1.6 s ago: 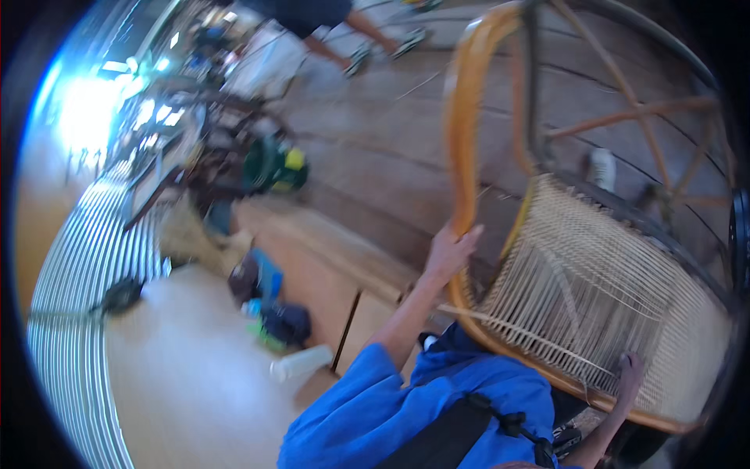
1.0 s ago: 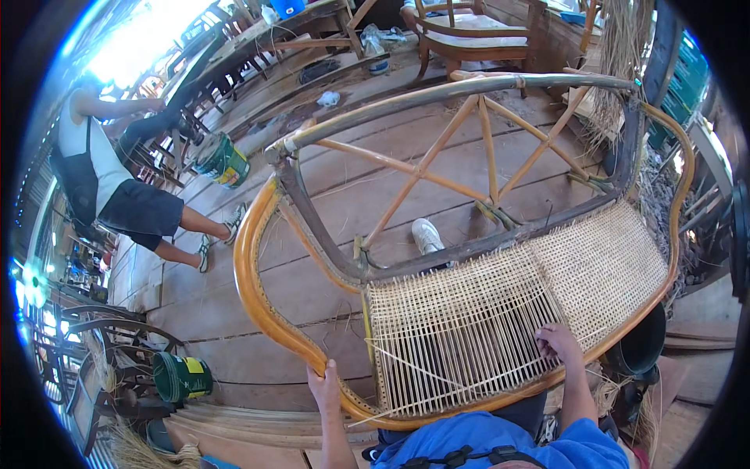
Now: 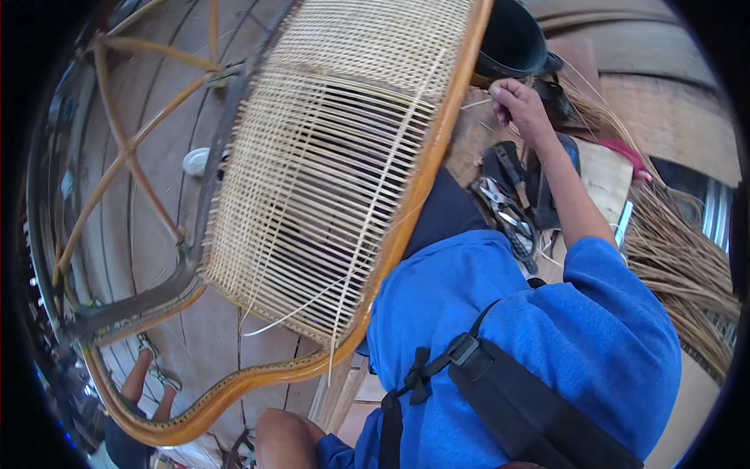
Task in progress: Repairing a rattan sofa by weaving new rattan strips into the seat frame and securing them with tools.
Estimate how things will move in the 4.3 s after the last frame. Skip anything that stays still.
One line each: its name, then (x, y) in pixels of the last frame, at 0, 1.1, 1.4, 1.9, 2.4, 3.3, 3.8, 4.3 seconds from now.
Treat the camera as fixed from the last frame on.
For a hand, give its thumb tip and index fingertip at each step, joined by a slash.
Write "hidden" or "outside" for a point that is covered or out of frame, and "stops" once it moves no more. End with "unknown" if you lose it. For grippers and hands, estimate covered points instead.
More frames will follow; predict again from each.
metal pliers with black handles: (504, 213) (504, 213) (504, 213) (504, 213) (497, 206) (298, 157) (243, 178) (235, 190)
long thin rattan strip: (244, 319) (249, 301) (235, 310) (238, 303) (252, 306) stops
left hand: outside (167, 378)/(161, 374) (178, 456)/(174, 441) (166, 438)/(168, 434) (152, 415)/(150, 396) (280, 208)/(282, 209) (223, 189)/(225, 187) (219, 181)/(221, 181)
right hand: (494, 89)/(491, 95) (418, 66)/(413, 63) (339, 59)/(337, 57) (316, 82)/(317, 76) (497, 218)/(512, 197) (345, 151)/(331, 127) (268, 159)/(256, 156) (260, 177)/(258, 172)

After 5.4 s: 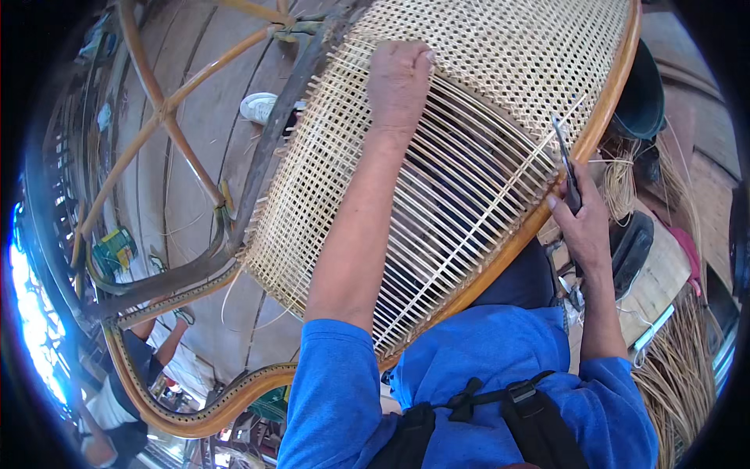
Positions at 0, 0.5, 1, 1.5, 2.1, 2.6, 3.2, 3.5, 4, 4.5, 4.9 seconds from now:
metal pliers with black handles: (568, 168) (567, 162) (569, 156) (464, 61) (462, 75) (432, 26) (578, 106) (582, 296) hidden hidden hidden
small knife with dark handle: hidden hidden hidden hidden hidden hidden hidden hidden (560, 279) (547, 247) (520, 191)
long thin rattan strip: (281, 314) (293, 305) (290, 300) (284, 304) (285, 301) (289, 303) (289, 303) (287, 313) (283, 308) (286, 300) (287, 307)
left hand: (428, 56)/(424, 50) (427, 59)/(425, 52) (442, 59)/(440, 56) (441, 64)/(434, 55) (448, 62)/(438, 54) (440, 67)/(432, 65) (355, 162)/(344, 142) (274, 315)/(266, 305) (290, 300)/(295, 289) (289, 287)/(286, 285) (294, 296)/(298, 300)
right hand: (554, 201)/(569, 164) (551, 199)/(567, 161) (559, 196)/(573, 162) (491, 97)/(498, 50) (498, 104)/(502, 63) (490, 68)/(500, 10) (576, 144)/(597, 96) (576, 280)/(598, 256) (558, 289)/(563, 277) (592, 277)/(594, 268) (544, 217)/(530, 185)

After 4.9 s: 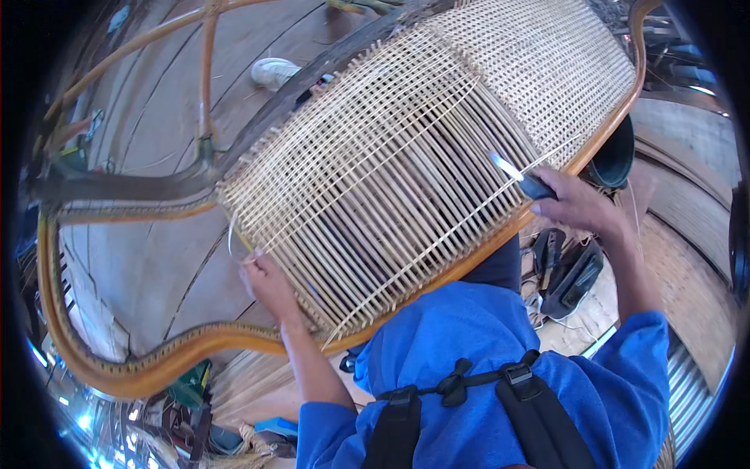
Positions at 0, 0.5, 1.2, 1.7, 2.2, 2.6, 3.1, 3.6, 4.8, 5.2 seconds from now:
small knife with dark handle: (524, 179) (482, 83) (509, 73) (482, 68) (511, 83) (495, 105) (491, 103) (502, 105) (507, 89) (506, 81)
left hand: (260, 251)/(260, 259) (249, 263)/(259, 265) (298, 270)/(303, 284) (446, 99)/(442, 93) (449, 102)/(443, 96) (450, 95)/(442, 96) (452, 95)/(447, 95) (456, 94)/(453, 90) (529, 140)/(501, 108) (530, 142)/(501, 108)
right hand: (542, 200)/(530, 178) (496, 82)/(516, 84) (523, 69)/(530, 71) (496, 70)/(507, 64) (520, 92)/(523, 93) (502, 114)/(505, 112) (498, 108)/(506, 114) (506, 111)/(513, 115) (521, 97)/(515, 81) (520, 86)/(519, 78)

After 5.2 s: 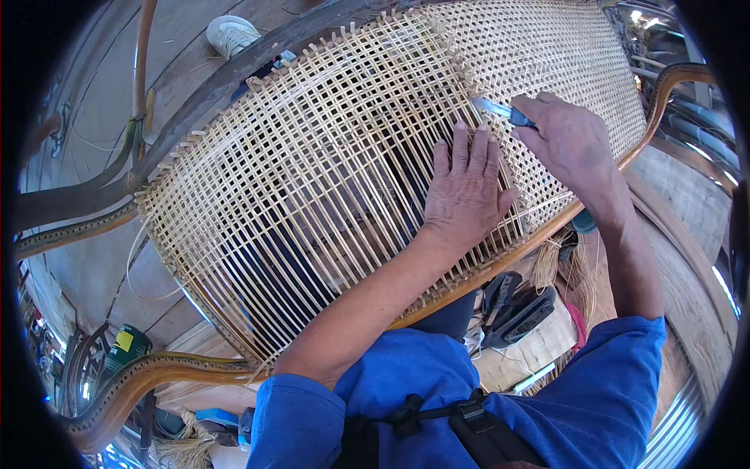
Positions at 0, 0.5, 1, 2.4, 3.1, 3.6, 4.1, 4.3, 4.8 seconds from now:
small knife with dark handle: (509, 114) (511, 126) (472, 121) (497, 140) (487, 129) (483, 139) (472, 159) (431, 122) (341, 164)
long thin rattan strip: (182, 288) (182, 288) (182, 288) (182, 286) (181, 282) (184, 284) (186, 282) (182, 283) (183, 268)
left hand: (514, 191)/(491, 142) (509, 220)/(484, 164) (437, 197)/(400, 157) (206, 296)/(189, 287) (183, 268)/(182, 261) (185, 267)/(184, 258) (189, 266)/(186, 255) (187, 269)/(174, 259) (172, 257)/(182, 255)
right hand: (526, 126)/(527, 114) (523, 141)/(533, 131) (482, 137)/(491, 115) (503, 129)/(508, 118) (498, 111)/(513, 113) (502, 132)/(513, 131) (477, 140)/(492, 137) (442, 135)/(454, 124) (351, 177)/(366, 152)

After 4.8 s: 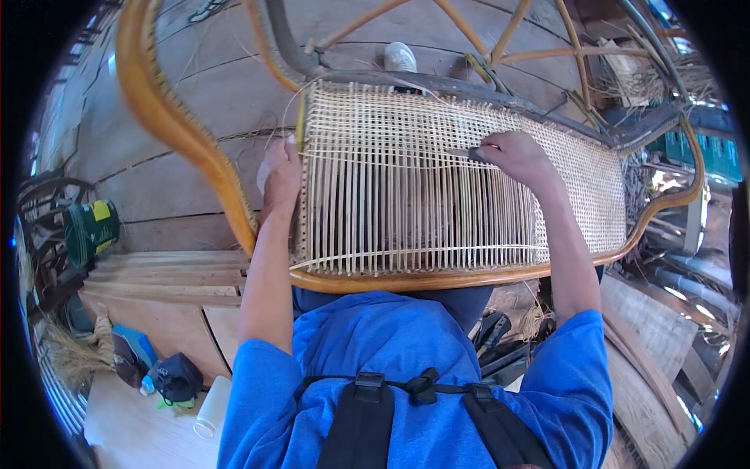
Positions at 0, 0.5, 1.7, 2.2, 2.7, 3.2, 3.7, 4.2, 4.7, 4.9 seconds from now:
small knife with dark handle: (472, 154) (444, 183) (475, 178) (471, 183) (467, 184) (468, 185) (480, 184) (475, 183) (482, 182) (484, 181)
left hand: (293, 140)/(291, 150) (295, 131)/(298, 140) (431, 163)/(430, 149) (436, 156)/(435, 153) (440, 160)/(440, 156) (443, 160)/(439, 156) (453, 156)/(448, 155) (450, 153)/(439, 123) (453, 165)/(451, 141) (457, 165)/(453, 141)
right hand: (478, 159)/(483, 157) (451, 160)/(462, 160) (474, 198)/(481, 191) (473, 188)/(477, 194) (469, 188)/(474, 199) (469, 190)/(475, 199) (482, 191)/(486, 200) (478, 188)/(481, 200) (483, 187)/(490, 192) (490, 184)/(497, 190)

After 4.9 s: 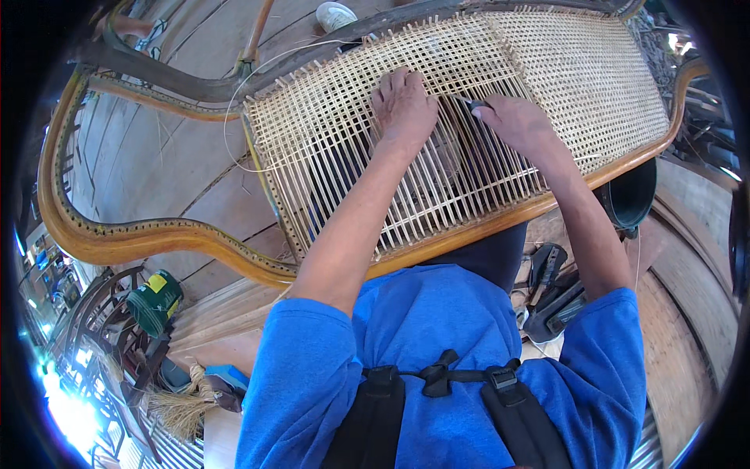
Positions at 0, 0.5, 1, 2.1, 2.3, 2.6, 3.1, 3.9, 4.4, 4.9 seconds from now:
small knife with dark handle: (473, 104) (482, 105) (480, 107) (466, 101) (466, 96) (491, 104) (492, 102) (517, 48) (536, 135) (492, 73)
left hand: (436, 98)/(420, 74) (442, 100)/(417, 76) (444, 99)/(414, 75) (418, 94)/(418, 87) (417, 95)/(419, 89) (424, 91)/(422, 90) (449, 88)/(449, 85) (451, 91)/(452, 89) (513, 219)/(513, 182) (509, 222)/(513, 189)
right hand: (481, 106)/(495, 108) (487, 111)/(501, 111) (482, 114)/(497, 118) (470, 106)/(485, 110) (470, 100)/(487, 110) (490, 108)/(506, 116) (492, 107)/(509, 115) (512, 64)/(526, 73) (546, 136)/(555, 134) (504, 73)/(513, 76)

